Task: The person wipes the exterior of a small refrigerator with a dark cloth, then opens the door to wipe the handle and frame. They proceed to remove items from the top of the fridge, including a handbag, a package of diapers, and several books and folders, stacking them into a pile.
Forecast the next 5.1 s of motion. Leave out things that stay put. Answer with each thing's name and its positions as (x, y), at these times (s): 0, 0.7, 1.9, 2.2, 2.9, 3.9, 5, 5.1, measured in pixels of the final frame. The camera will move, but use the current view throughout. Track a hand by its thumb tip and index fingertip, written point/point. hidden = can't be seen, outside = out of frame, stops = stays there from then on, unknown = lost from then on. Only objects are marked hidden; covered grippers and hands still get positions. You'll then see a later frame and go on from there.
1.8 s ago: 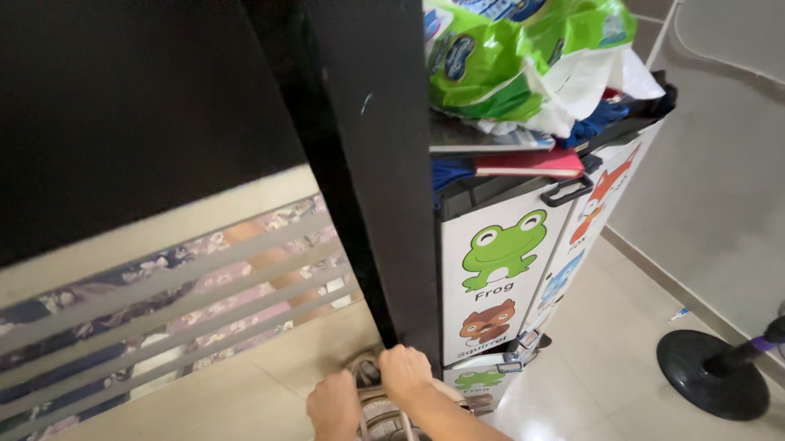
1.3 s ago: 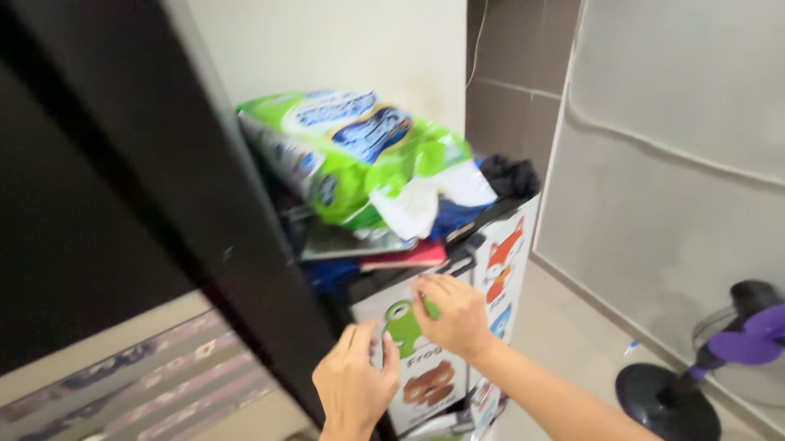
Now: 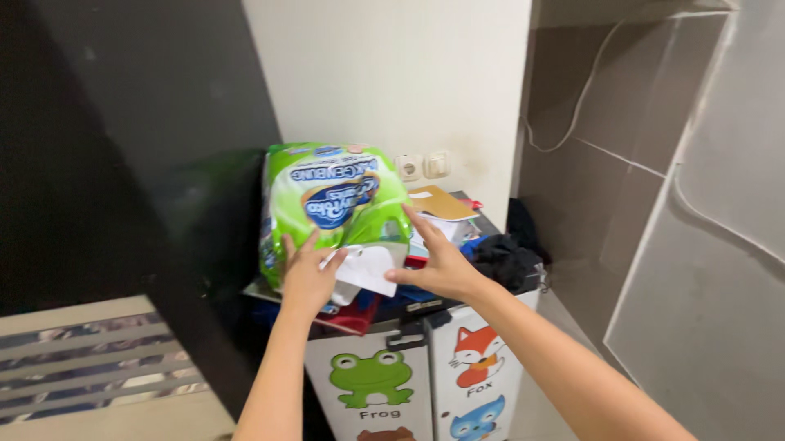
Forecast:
green diaper package: (334, 211) (327, 179) (433, 112) (581, 142) (569, 342) (453, 380) (463, 433) (468, 435)
left hand: (344, 254)/(338, 251) (358, 330)/(336, 260) (373, 297)/(360, 263) (374, 302)/(360, 264) (492, 291)/(461, 246) (465, 245)/(455, 262) (494, 257)/(487, 270) (500, 263)/(491, 272)
right hand: (390, 278)/(404, 205) (388, 147)/(403, 145) outside outside (594, 202)/(596, 196) (510, 390)/(484, 350) (508, 426)/(542, 296) (517, 412)/(529, 299)

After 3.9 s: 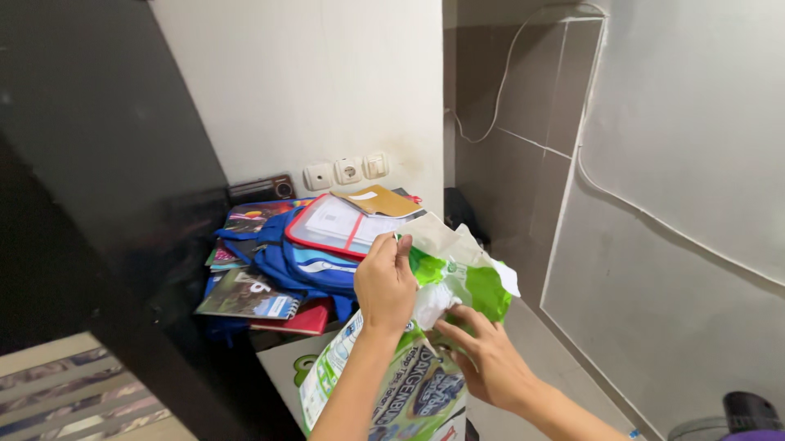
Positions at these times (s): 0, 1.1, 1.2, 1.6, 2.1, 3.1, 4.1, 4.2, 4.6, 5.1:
green diaper package: (411, 355) (423, 390) (427, 390) (434, 412) (434, 419) outside outside outside outside (505, 398)
left hand: (408, 238)/(402, 253) (431, 245)/(427, 257) (435, 249)/(430, 258) (438, 260)/(433, 262) (379, 351)/(345, 286) (213, 440)/(184, 411) outside outside outside outside
right hand: (462, 357)/(436, 327) (461, 386)/(477, 273) (468, 373)/(468, 276) (483, 357)/(450, 318) (447, 356)/(400, 306) outside/(339, 395) outside outside outside/(474, 420) (585, 404)/(575, 345)

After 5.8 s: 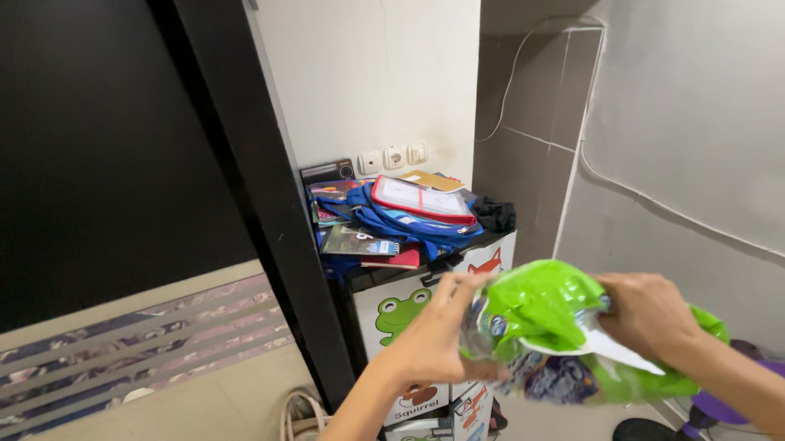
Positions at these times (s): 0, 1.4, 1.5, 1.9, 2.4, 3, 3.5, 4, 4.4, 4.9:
brown notebook: (432, 180) (432, 180) (432, 180) (432, 180) (433, 182) (437, 182) (437, 179) (418, 187) stops
red-edged mesh folder: (422, 201) (422, 201) (422, 201) (422, 201) (422, 201) (422, 201) (422, 201) (439, 186) stops
left hand: (504, 381)/(493, 273) (401, 236)/(377, 213) (399, 228)/(373, 209) (388, 220)/(365, 209) stops

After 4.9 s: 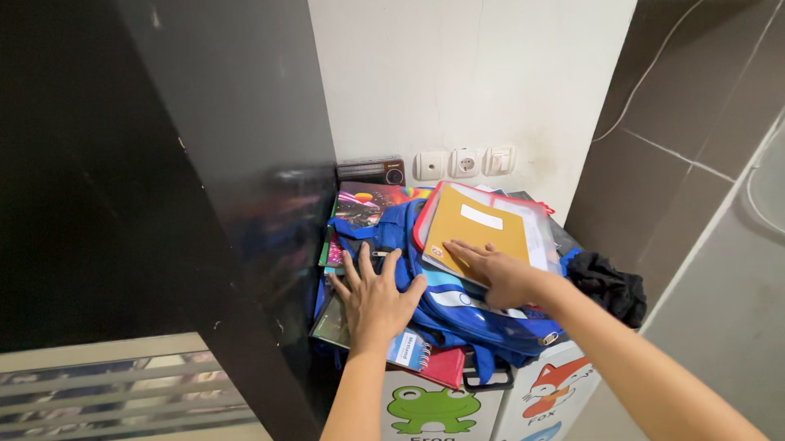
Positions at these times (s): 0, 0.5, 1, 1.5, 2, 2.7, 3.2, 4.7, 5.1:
brown notebook: (478, 235) (481, 222) (425, 280) (428, 260) (518, 217) (415, 263) (426, 264) (390, 262) (386, 260)
red-edged mesh folder: (509, 245) (500, 232) (455, 260) (438, 246) (444, 268) (439, 270) (457, 271) (424, 264) (415, 255)
blue cartoon backpack: (466, 304) (466, 304) (466, 304) (466, 304) (466, 304) (466, 304) (466, 304) (578, 208) (594, 137)
left hand: (422, 279)/(395, 251) (422, 279)/(395, 251) (405, 284)/(382, 247) (378, 249)/(377, 244) (390, 278)/(390, 265) (370, 260)/(374, 253) (380, 272)/(382, 260) (343, 280)/(348, 283) (346, 284)/(350, 286)
right hand: (496, 298)/(445, 241) (494, 260)/(476, 233) (491, 338)/(458, 307) (483, 307)/(475, 294) (571, 230)/(547, 238) (426, 329)/(419, 288) (547, 301)/(561, 328) (657, 185)/(683, 181) (707, 107)/(751, 99)

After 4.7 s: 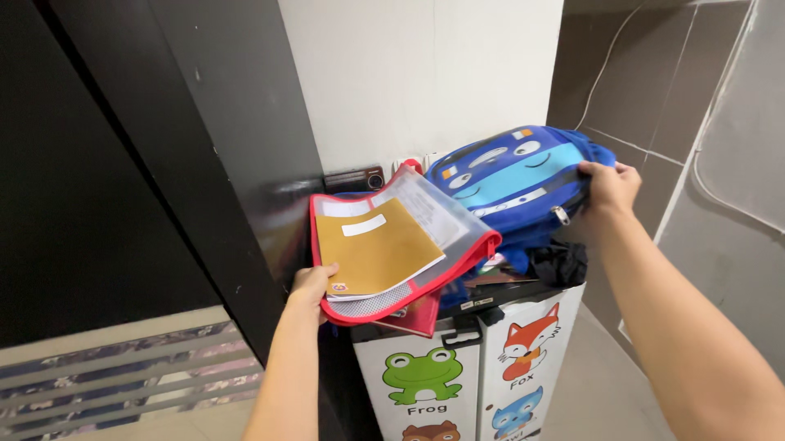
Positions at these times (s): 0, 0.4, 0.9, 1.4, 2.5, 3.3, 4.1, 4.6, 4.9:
brown notebook: (374, 247) (371, 246) (377, 254) (380, 298) (383, 305) hidden hidden hidden hidden
red-edged mesh folder: (402, 245) (394, 239) (398, 253) (392, 315) (416, 319) (425, 224) (416, 246) (422, 235) (421, 236)
blue cartoon backpack: (515, 184) (506, 122) (518, 99) (397, 227) (418, 233) (406, 165) (400, 190) (409, 179) (412, 177)
red book with gold emblem: (415, 316) (415, 316) (415, 316) hidden hidden (420, 291) (502, 284) (416, 289) (436, 280)
spiral-bound calendar: (364, 287) (364, 287) (364, 287) (364, 287) (364, 287) (364, 287) (364, 287) (364, 287) (401, 282)
left hand: (335, 264)/(340, 268) (338, 268)/(342, 271) (338, 271)/(342, 272) (338, 277)/(342, 276) (392, 259)/(383, 249) (358, 176)/(351, 161) (361, 198)/(354, 187) (368, 189)/(359, 178) (367, 191)/(358, 178)
right hand: (582, 163)/(602, 158) (603, 98)/(634, 89) (624, 98)/(652, 96) (435, 261)/(436, 263) (501, 231)/(500, 230) (415, 294)/(410, 303) (534, 281)/(526, 285) (436, 293)/(424, 294) (446, 283)/(442, 286)

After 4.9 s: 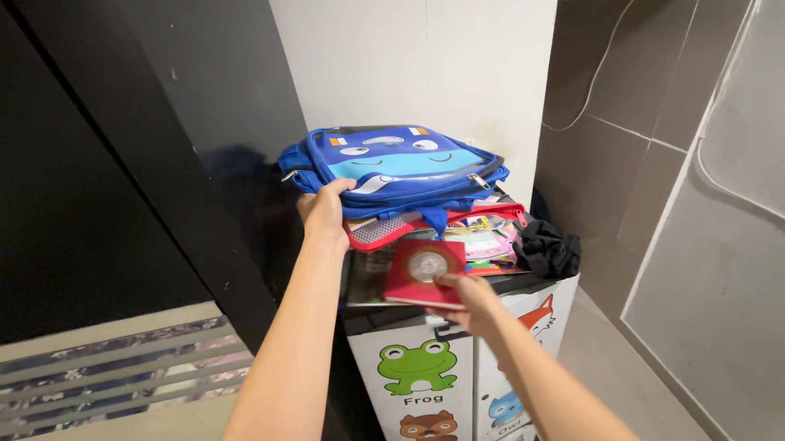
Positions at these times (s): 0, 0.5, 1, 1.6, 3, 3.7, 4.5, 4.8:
red-edged mesh folder: (407, 228) (398, 278) (395, 301) (397, 296) (416, 297) stops
blue cartoon backpack: (395, 168) (390, 223) (392, 235) (392, 240) (398, 231) (416, 239) (408, 232) (401, 228)
red book with gold emblem: (426, 272) (524, 307) (643, 280) (540, 191) (509, 217) stops
spiral-bound calendar: (383, 276) (480, 323) (567, 270) (508, 195) (519, 212) stops
left hand: (353, 184)/(345, 170) (357, 241)/(349, 231) (353, 264)/(348, 258) (354, 270)/(350, 265) (360, 268)/(345, 240) (385, 266)/(366, 245) (353, 244)/(318, 230) (432, 307)/(403, 227)
right hand: (437, 276)/(434, 279) (546, 310)/(540, 314) (671, 289)/(654, 287) (546, 198)/(552, 201) (447, 233)/(459, 242) (474, 238)/(477, 242) (473, 224)/(474, 229) (460, 213)/(465, 223)

